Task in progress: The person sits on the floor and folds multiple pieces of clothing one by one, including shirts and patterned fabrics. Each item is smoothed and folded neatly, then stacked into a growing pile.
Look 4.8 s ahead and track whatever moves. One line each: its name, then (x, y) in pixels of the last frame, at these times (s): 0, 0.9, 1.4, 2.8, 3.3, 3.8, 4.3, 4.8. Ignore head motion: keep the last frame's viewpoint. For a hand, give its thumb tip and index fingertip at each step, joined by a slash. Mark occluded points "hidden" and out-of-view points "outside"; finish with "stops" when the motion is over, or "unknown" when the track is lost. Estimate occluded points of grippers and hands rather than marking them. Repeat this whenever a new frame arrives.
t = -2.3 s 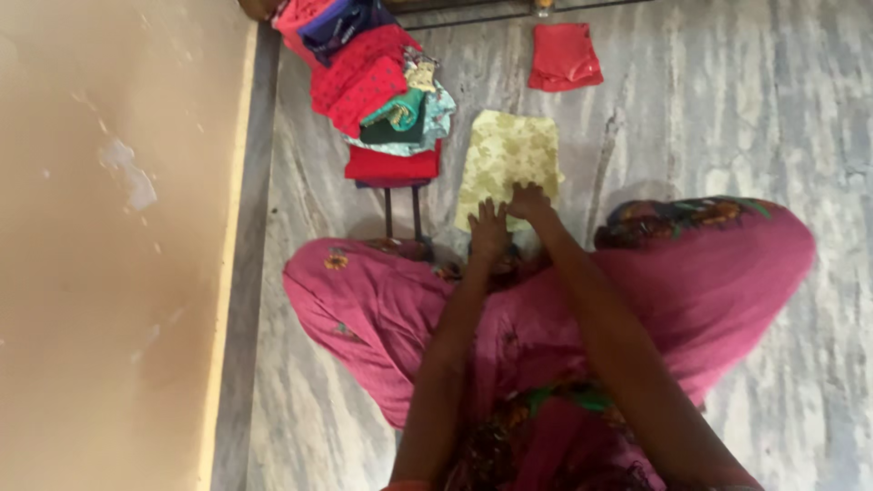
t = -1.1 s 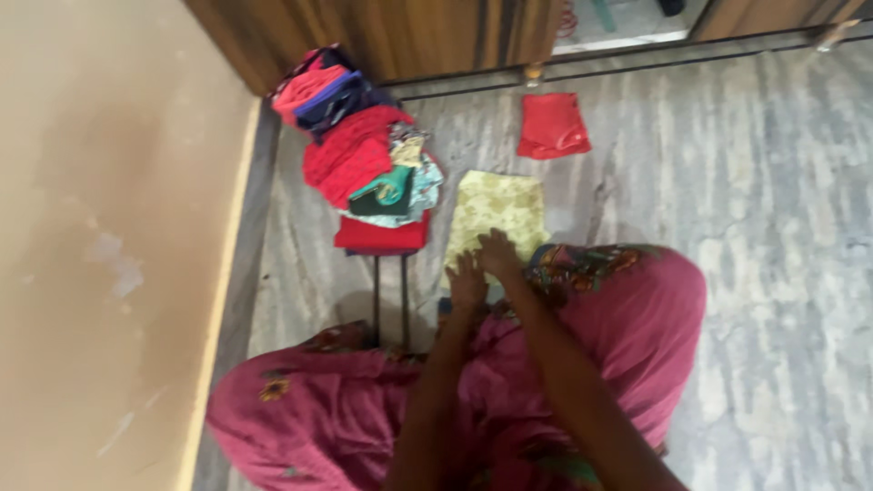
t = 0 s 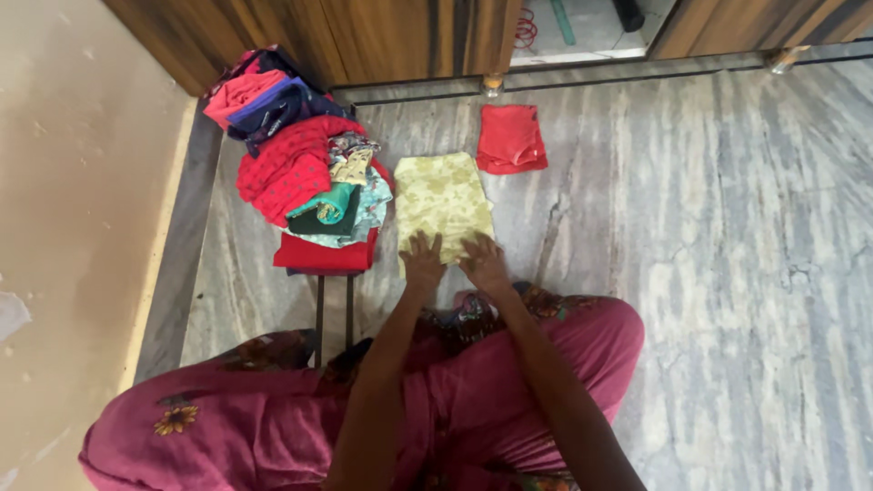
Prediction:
dark cloth with pink flowers: (248, 68) (252, 46) (272, 66) (296, 159) (328, 163) (322, 156) (319, 148) (309, 150)
coral pink folded cloth: (241, 95) (236, 67) (288, 77) hidden hidden hidden hidden hidden
purple folded cloth: (263, 100) (286, 64) (308, 87) hidden (368, 151) stops
red patterned garment: (289, 166) (289, 166) (308, 142) hidden hidden hidden hidden hidden
left hand: (449, 266)/(440, 231) (312, 81)/(274, 50) (288, 109)/(263, 72) (321, 100)/(315, 96) (286, 138)/(279, 119) (301, 158)/(275, 135) (289, 139)/(268, 121) (284, 111)/(263, 87)
right hand: (458, 262)/(462, 239) (315, 137)/(318, 102) (313, 176)/(312, 151) (311, 147)/(305, 115) (292, 158)/(293, 128) (308, 208)/(307, 176) (350, 174)/(351, 150) (459, 210)/(465, 192)

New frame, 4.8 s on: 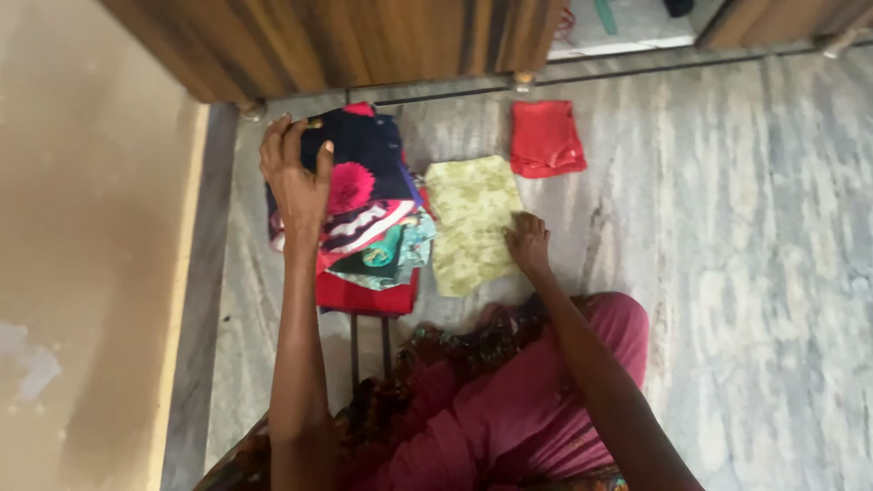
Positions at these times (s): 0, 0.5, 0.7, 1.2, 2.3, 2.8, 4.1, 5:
pale green patterned cloth: (476, 224) (483, 216) (485, 222) (492, 222) (496, 238) (492, 227) (510, 167) (507, 211)
small orange-red folded cloth: (547, 139) (547, 139) (557, 134) (610, 201) (621, 230) (621, 230) (621, 230) (638, 230)
left hand: (327, 148)/(304, 122) (508, 282)/(500, 238) (504, 284)/(501, 245) (493, 278)/(510, 256) unknown
right hand: (504, 230)/(510, 211) (532, 196)/(536, 164) (528, 183)/(537, 153) (564, 201)/(572, 196) (539, 230)/(560, 215) (516, 244)/(542, 228) (521, 195)/(537, 167) (556, 208)/(577, 190)

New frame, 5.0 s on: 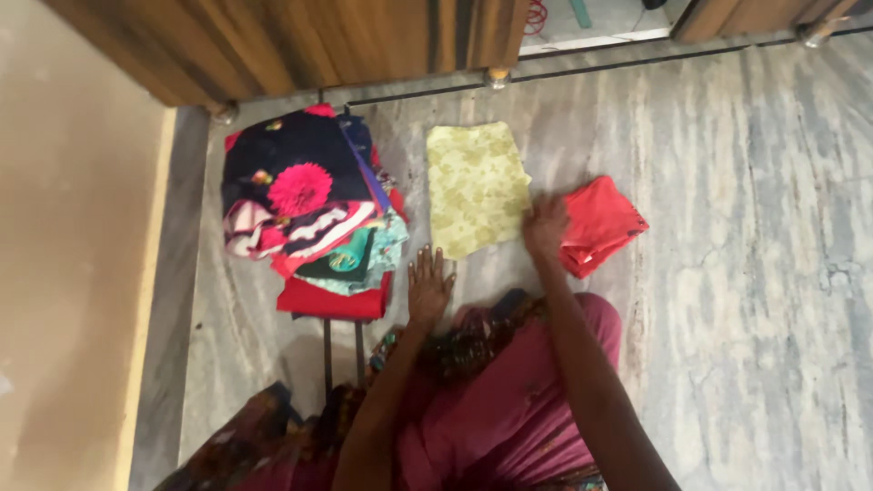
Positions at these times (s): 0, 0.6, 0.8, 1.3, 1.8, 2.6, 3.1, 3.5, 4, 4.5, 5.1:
small orange-red folded cloth: (600, 225) (593, 255) (606, 283) (595, 267) stops
dark cloth with pink flowers: (296, 180) (296, 180) (296, 180) (297, 188) (307, 179) (294, 181) (368, 136) (469, 160) (470, 170) (480, 186) (483, 172)
left hand: (455, 275)/(438, 248) (451, 290)/(439, 266) (450, 266)/(450, 249) (364, 216)/(354, 194) (355, 205)/(345, 195) (252, 202)/(237, 191) (335, 185)/(313, 158) (441, 189)/(427, 168) (461, 191)/(433, 167) (488, 220)/(466, 192) (492, 213)/(473, 183)
right hand: (521, 208)/(541, 188) (548, 246)/(561, 239) (556, 259)/(576, 246) (497, 226)/(507, 214) (345, 178)/(361, 157) (319, 171)/(322, 142) (405, 126)/(408, 96) (495, 154)/(501, 128) (490, 171)/(512, 140) (486, 205)/(507, 179) (496, 197)/(518, 177)

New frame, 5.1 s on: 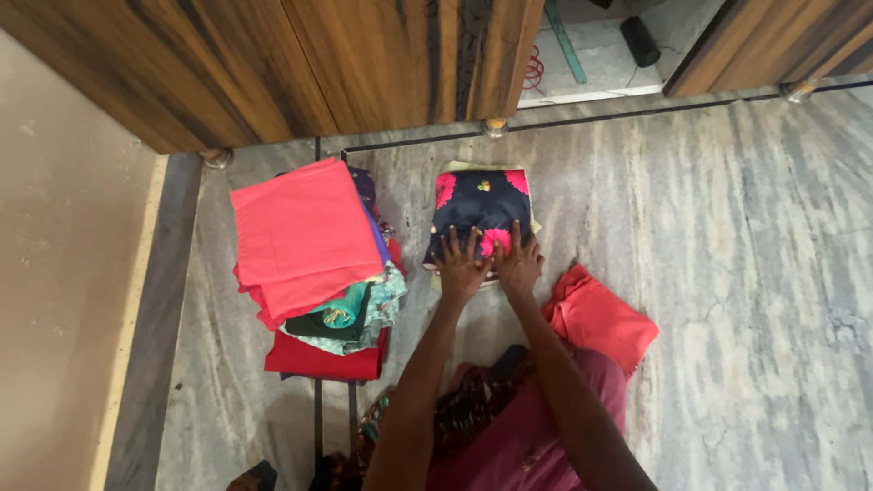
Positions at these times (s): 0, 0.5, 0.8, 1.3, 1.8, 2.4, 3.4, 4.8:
coral pink folded cloth: (307, 235) (307, 235) (307, 235) (292, 234) (262, 245) (287, 242) (372, 260) (477, 210)
left hand: (492, 259)/(472, 228) (471, 282)/(449, 253) (399, 246)/(361, 219) (334, 266)/(305, 248) (334, 261)/(321, 246) (371, 266)/(382, 261) (367, 277)/(357, 248) (476, 223)/(463, 200)
right hand: (496, 242)/(517, 222) (481, 261)/(499, 235) (468, 269)/(482, 243) (348, 234)/(365, 225) (352, 238)/(351, 229) (343, 230)/(356, 225) (443, 257)/(439, 232) (473, 221)/(480, 191)

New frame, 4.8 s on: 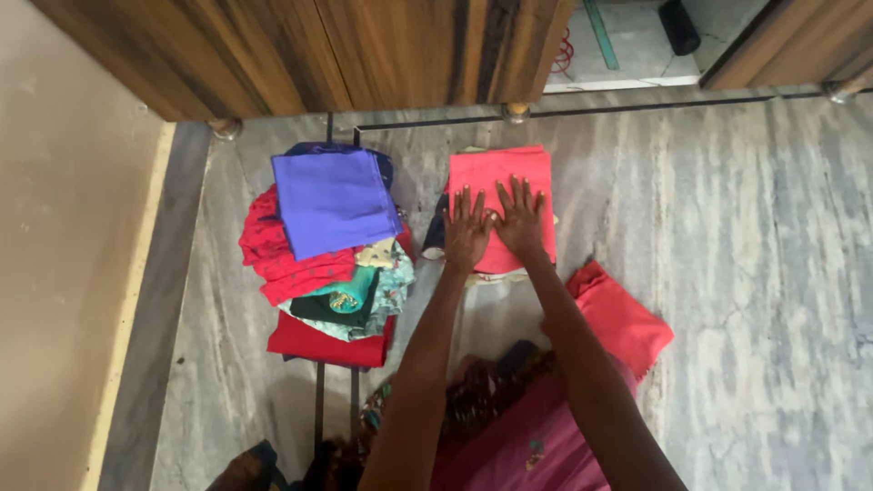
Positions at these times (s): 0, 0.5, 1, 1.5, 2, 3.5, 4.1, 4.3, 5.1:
coral pink folded cloth: (501, 205) (497, 218) (500, 280) stops
purple folded cloth: (336, 202) (336, 202) (312, 224) (353, 235) (455, 227) (507, 189) (506, 195) (510, 204) (510, 204)
navy printed shirt: (357, 153) (357, 153) (357, 153) (357, 153) (357, 153) (357, 153) (357, 153) (357, 153) (329, 224)
left hand: (494, 215)/(482, 189) (488, 226)/(472, 196) (364, 240)/(347, 209) (395, 261)/(393, 236) (414, 231)/(395, 222) (486, 224)/(475, 193) (494, 239)/(487, 210) (454, 219)/(436, 170) (362, 242)/(354, 224)
right hand: (490, 212)/(500, 181) (497, 237)/(511, 212) (484, 263)/(501, 237) (415, 211)/(404, 215) (490, 218)/(493, 187) (538, 215)/(565, 193) (495, 238)/(503, 210) (493, 255)/(506, 226) (465, 266)/(471, 245)

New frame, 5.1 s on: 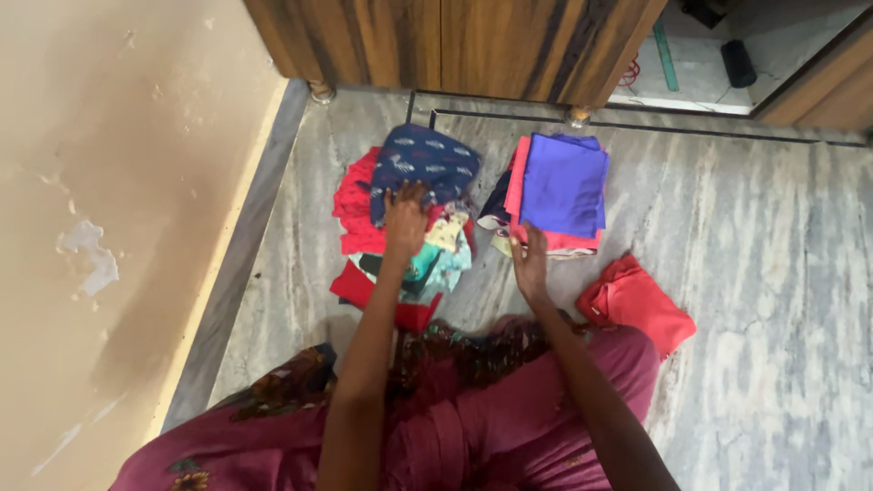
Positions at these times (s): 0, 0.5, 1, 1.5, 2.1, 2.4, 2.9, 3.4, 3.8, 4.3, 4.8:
navy printed shirt: (424, 169) (450, 198) (477, 207) (544, 169) (564, 187) (568, 178) (563, 179) (561, 187) stops
red patterned garment: (362, 205) (362, 205) (362, 205) (362, 205) (362, 205) (362, 205) (362, 205) (362, 205) (392, 218) (384, 220) (388, 226)
left hand: (431, 202)/(427, 187) (469, 234)/(465, 213) (429, 197)/(443, 198) (525, 170)/(507, 133) (540, 182)/(519, 157) (567, 171)/(563, 145) (563, 184)/(557, 159) (500, 226)/(485, 188) (416, 210)/(401, 196) (413, 206)/(402, 197) (411, 199)/(407, 194)
right hand: (514, 237)/(521, 222) (466, 218)/(465, 209) (503, 211)/(512, 185) (571, 190)/(587, 162) (585, 192)/(610, 177) (564, 187)/(585, 162) (553, 189)/(564, 165) (528, 248)/(547, 225) (471, 222)/(466, 226) (449, 204)/(443, 226) (433, 204)/(446, 203)

